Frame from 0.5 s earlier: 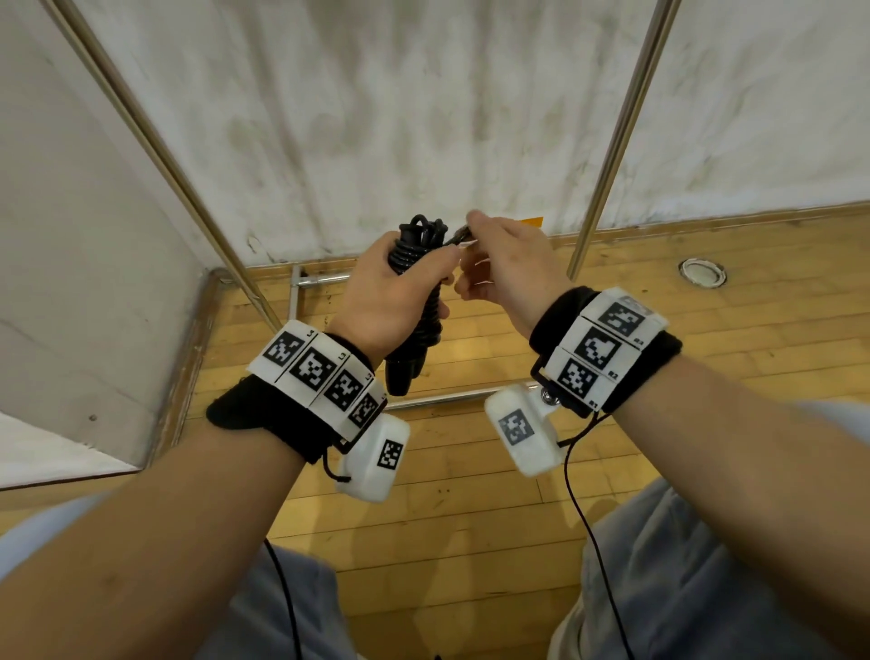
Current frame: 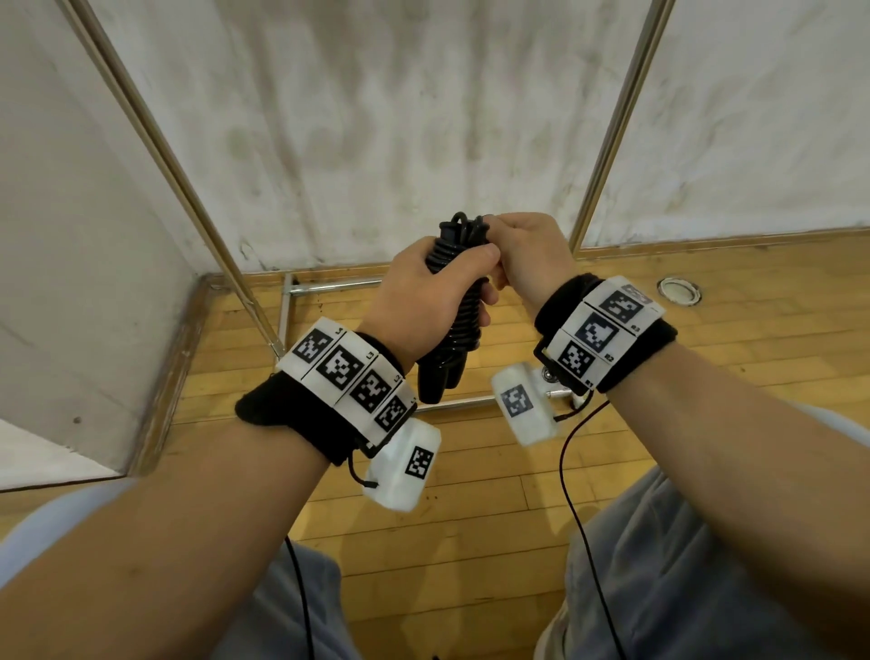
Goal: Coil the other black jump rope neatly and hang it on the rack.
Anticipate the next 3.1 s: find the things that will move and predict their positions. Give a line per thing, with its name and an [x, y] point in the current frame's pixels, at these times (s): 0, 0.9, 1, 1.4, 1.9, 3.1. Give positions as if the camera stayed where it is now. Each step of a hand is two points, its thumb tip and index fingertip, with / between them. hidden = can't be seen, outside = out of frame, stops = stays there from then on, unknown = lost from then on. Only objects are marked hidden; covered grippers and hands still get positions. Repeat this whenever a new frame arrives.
coiled black jump rope: [454, 306] [457, 271] [488, 248] [532, 156] outside outside
left hand: [490, 250]/[485, 269] [484, 169]/[484, 193] [485, 146]/[490, 156] [518, 44]/[546, 11] outside outside
right hand: [489, 227]/[486, 253] [494, 126]/[477, 155] [517, 83]/[488, 103] [581, 20]/[548, 0] outside outside

